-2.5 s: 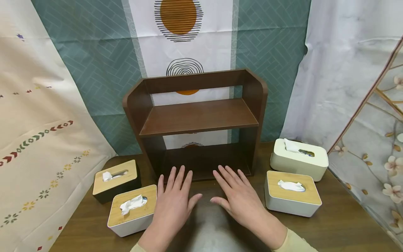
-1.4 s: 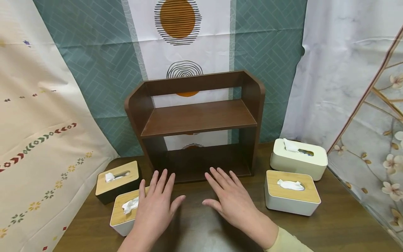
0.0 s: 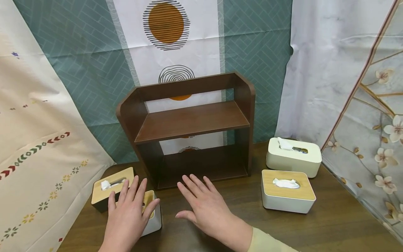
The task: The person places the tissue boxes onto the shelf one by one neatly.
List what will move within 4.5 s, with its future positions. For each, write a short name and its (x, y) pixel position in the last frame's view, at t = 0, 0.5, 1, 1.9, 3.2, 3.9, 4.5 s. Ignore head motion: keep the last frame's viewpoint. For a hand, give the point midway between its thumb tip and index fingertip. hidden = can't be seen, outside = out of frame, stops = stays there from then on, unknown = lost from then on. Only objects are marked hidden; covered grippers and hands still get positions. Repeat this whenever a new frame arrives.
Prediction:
left hand: (150, 191) (139, 194) (126, 197) (118, 210) (119, 220) (120, 219) (125, 215)
right hand: (175, 199) (164, 204) (154, 212) (147, 222) (147, 225) (146, 219) (150, 217)

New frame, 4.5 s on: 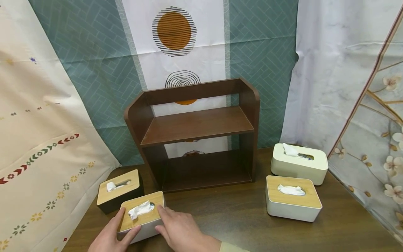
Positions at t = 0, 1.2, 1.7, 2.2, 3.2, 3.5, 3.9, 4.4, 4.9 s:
white tissue box with wooden lid: (142, 216) (162, 200) (175, 192) (185, 187) (206, 175) (210, 173) (215, 170) (219, 166) (222, 163)
left hand: (129, 217) (151, 203) (164, 195) (174, 189) (197, 175) (201, 174) (207, 170) (212, 166) (214, 161)
right hand: (154, 219) (176, 202) (188, 194) (198, 190) (218, 179) (222, 176) (226, 172) (229, 167) (231, 163)

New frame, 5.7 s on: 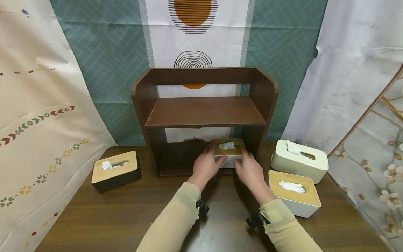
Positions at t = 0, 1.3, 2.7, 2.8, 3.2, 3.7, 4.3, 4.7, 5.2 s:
white tissue box with wooden lid: (294, 193) (294, 193) (294, 193) (294, 193) (294, 193) (294, 193) (293, 194) (287, 192) (278, 190)
left hand: (219, 148) (226, 157) (263, 182) (266, 185) (272, 191) (274, 194) (278, 195) (273, 193) (263, 188)
right hand: (237, 153) (250, 164) (290, 181) (292, 182) (298, 189) (301, 192) (302, 195) (296, 192) (287, 190)

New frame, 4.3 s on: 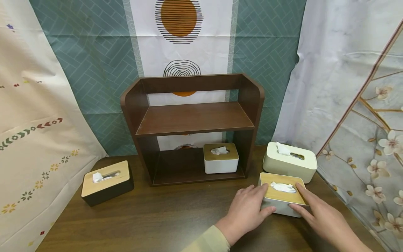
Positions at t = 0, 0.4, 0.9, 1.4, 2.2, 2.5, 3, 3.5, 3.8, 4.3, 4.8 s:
white tissue box with wooden lid: (283, 194) (277, 192) (269, 190) (255, 188) (227, 185) (218, 184) (206, 182) (196, 179) (192, 177) (185, 174) (183, 171)
left hand: (270, 196) (265, 195) (255, 190) (240, 189) (212, 187) (202, 187) (190, 185) (181, 183) (177, 181) (171, 177) (169, 173)
right hand: (293, 195) (287, 192) (278, 190) (264, 188) (235, 183) (225, 182) (212, 179) (203, 176) (198, 174) (191, 172) (187, 168)

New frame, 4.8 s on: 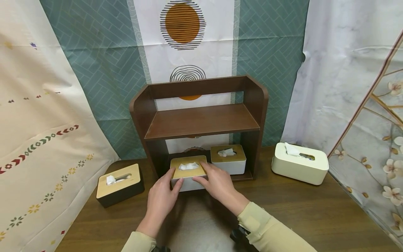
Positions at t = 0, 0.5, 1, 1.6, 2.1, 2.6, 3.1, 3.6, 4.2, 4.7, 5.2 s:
white tissue box with wooden lid: (189, 172) (188, 169) (188, 166) stops
left hand: (176, 175) (176, 170) (176, 168) (177, 165) (176, 171) (165, 181) (143, 183) (121, 179) (106, 174) (103, 178) (103, 181)
right hand: (194, 170) (192, 167) (191, 165) (191, 162) (191, 164) (186, 174) (175, 185) (161, 192) (152, 196) stops

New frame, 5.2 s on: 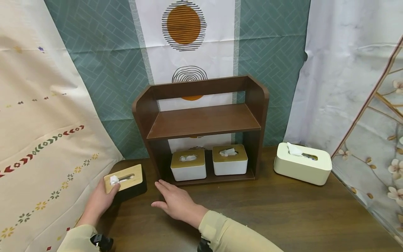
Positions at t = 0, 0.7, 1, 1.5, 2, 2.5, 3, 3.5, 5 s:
black tissue box with wooden lid: (125, 183) (125, 192) (127, 196) (131, 200) (131, 200) (133, 202) (141, 202) (158, 190) (177, 136)
left hand: (107, 180) (107, 190) (108, 193) (112, 197) (111, 202) (116, 209) (123, 209) (140, 201) (153, 142)
right hand: (152, 194) (149, 198) (147, 201) (144, 206) (143, 209) (144, 209) (155, 206) (175, 193) (198, 141)

